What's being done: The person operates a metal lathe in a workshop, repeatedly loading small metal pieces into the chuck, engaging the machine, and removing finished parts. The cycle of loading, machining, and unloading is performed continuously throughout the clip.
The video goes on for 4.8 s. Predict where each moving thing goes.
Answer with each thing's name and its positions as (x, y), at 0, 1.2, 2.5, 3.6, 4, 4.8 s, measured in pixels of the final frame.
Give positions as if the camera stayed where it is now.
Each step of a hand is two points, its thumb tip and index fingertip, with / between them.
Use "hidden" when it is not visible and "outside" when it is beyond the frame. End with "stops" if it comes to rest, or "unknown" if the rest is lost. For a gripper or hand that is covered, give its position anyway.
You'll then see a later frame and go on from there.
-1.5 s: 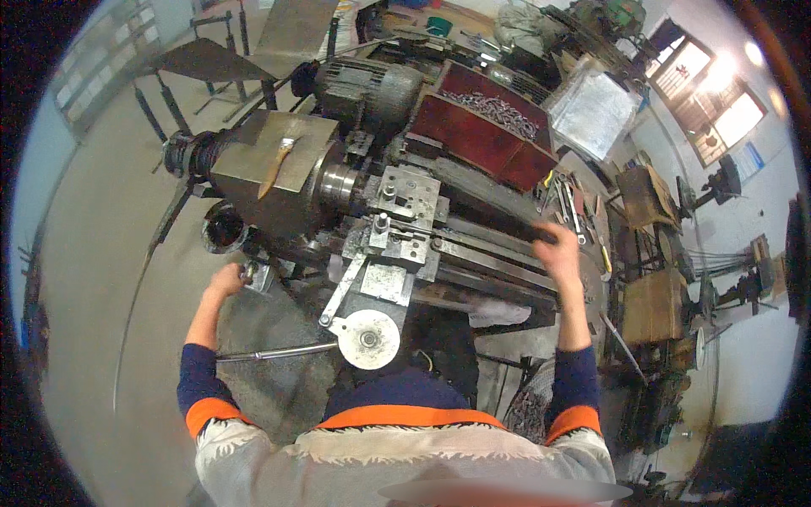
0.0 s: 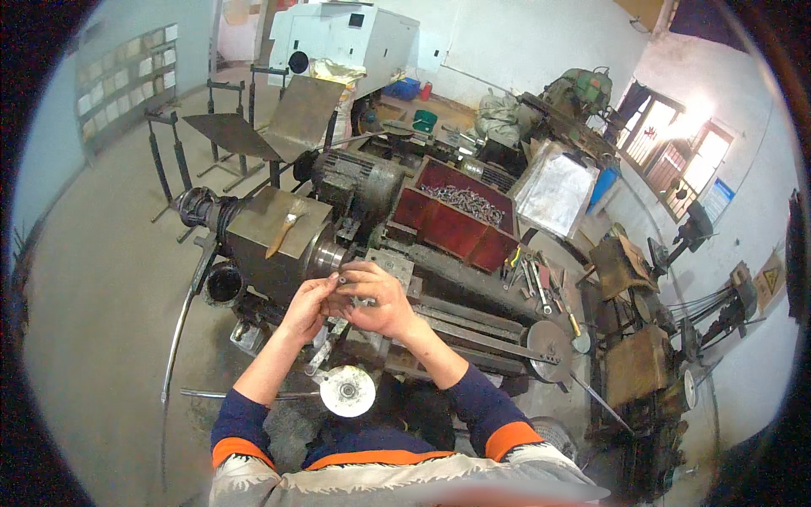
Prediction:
long curved steel clamping lever: (179, 327) (175, 339) (148, 309) stops
chrome feed lever with white disc: (276, 395) (276, 395) (276, 395) (260, 392) (260, 383) (271, 355)
steel feed lever with grey disc: (601, 402) (601, 402) (601, 402) (568, 408) (565, 410) (581, 403)
steel lathe tool slide: (384, 279) (384, 279) (384, 279) (374, 293) (373, 291) (378, 284)
left hand: (331, 272)/(345, 288) (177, 359)/(172, 370) (234, 324)/(236, 324) (184, 364)/(182, 362) (183, 348)/(182, 346) (210, 303)/(205, 298)
right hand: (351, 306)/(341, 290) (355, 273)/(351, 269) (524, 344)/(523, 332) (567, 426)/(571, 426) (565, 428)/(569, 427) (580, 409)/(586, 411)

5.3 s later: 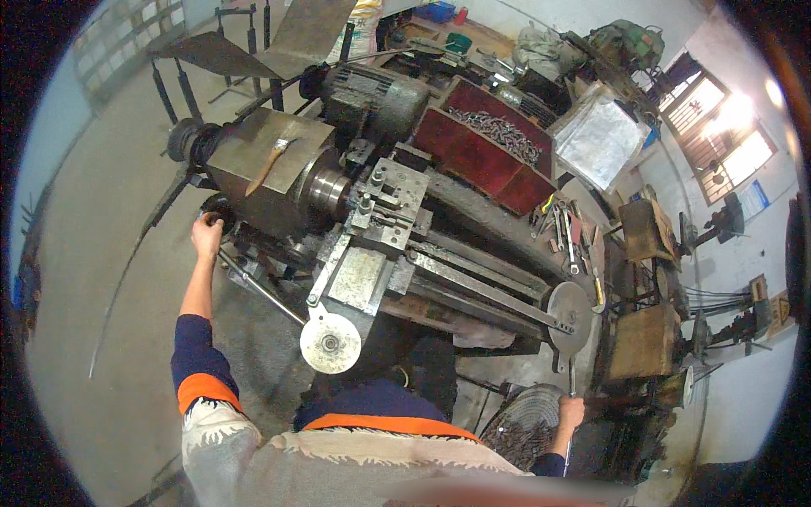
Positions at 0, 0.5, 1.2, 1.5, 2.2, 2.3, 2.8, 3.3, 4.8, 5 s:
long curved steel clamping lever: (129, 264) (129, 264) (129, 264) (129, 264) (129, 264) (129, 264) (129, 264) (144, 274) (174, 242) (177, 243)
steel feed lever with grey disc: (572, 387) (602, 378) (605, 391) stops
small metal sleeve: (350, 197) (350, 197) (350, 197) (350, 197) (350, 197) (350, 197) (350, 197) (340, 193) (505, 151) hidden
left hand: (219, 220)/(213, 214) (221, 223)/(213, 216) (223, 251)/(214, 239) (225, 271)/(216, 258) (250, 264)/(245, 269) (242, 271)/(238, 273) (208, 260)/(204, 251) (158, 282)/(145, 289) (179, 257)/(178, 259) (178, 253)/(177, 254)
right hand: (567, 399)/(572, 404) (595, 373)/(601, 375) (556, 393)/(566, 388) (553, 380)/(560, 376) (554, 371)/(561, 363) (558, 366)/(564, 356) (455, 228)/(450, 204) (347, 206)/(353, 195) (502, 181)/(504, 150) (516, 275)/(517, 254)

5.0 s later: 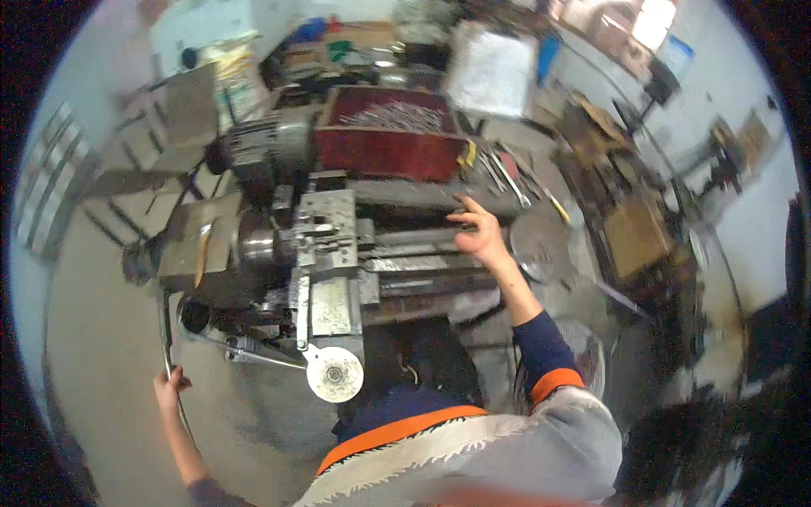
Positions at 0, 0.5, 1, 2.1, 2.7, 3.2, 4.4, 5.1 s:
long curved steel clamping lever: (169, 361) (152, 329) (162, 338) (166, 404) (166, 404) (157, 392) (136, 397) (140, 396)
small metal sleeve: hidden hidden hidden (362, 291) (325, 301) (284, 247) stops
left hand: (176, 369)/(177, 371) (165, 359)/(166, 361) (168, 365)/(168, 368) (352, 290)/(360, 296) (326, 303)/(328, 308) (173, 387)/(163, 381) (153, 371)/(142, 363) (220, 362)/(217, 360)
right hand: (461, 235)/(452, 215) (575, 353)/(579, 348) (565, 358)/(571, 356) (392, 327)/(368, 302) (353, 329)/(331, 318) (299, 257)/(297, 247) (309, 254)/(291, 241) (569, 272)/(573, 255)

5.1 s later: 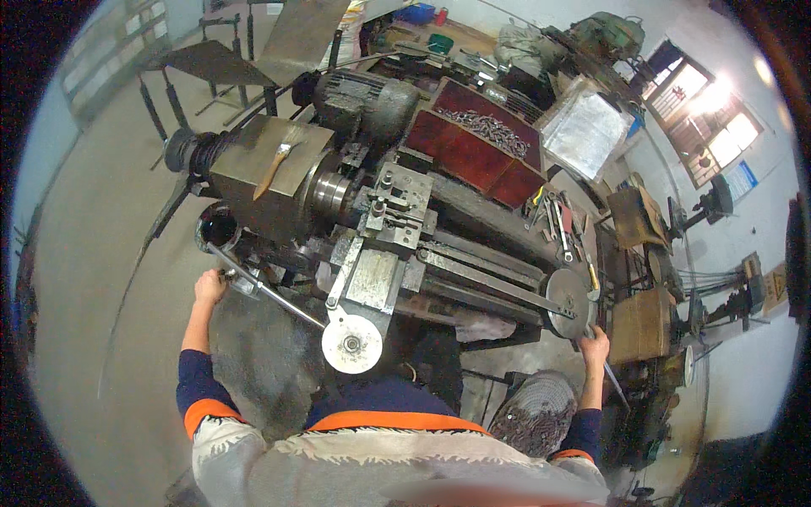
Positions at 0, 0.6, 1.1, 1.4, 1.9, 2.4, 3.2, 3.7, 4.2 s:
chrome feed lever with white disc: (271, 294) (270, 296) (270, 299) (271, 296) (262, 294) (247, 348) (245, 342) (240, 357) (266, 363)
steel feed lever with grey disc: (608, 370) (586, 374) (577, 383) (576, 382) (592, 372) (584, 378) (582, 374) (602, 360) (607, 366)
steel lathe tool slide: (395, 213) (391, 214) (388, 214) (387, 213) (383, 212) (381, 231) (377, 228) (374, 234) (385, 237)
left hand: (222, 281)/(219, 277) (210, 235)/(212, 240) (214, 238)/(209, 236) (217, 235)/(210, 234) (213, 242)/(209, 242) (185, 334)/(181, 336) (184, 327)/(178, 327) (169, 340)/(171, 345) (238, 280)/(230, 277)
right hand: (581, 337)/(590, 324) (582, 380)/(587, 378) (572, 388)/(578, 391) (571, 390)/(577, 393) (588, 371)/(594, 375) (582, 382)/(586, 387) (581, 384)/(585, 389) (598, 359)/(605, 359) (551, 383)/(566, 374)

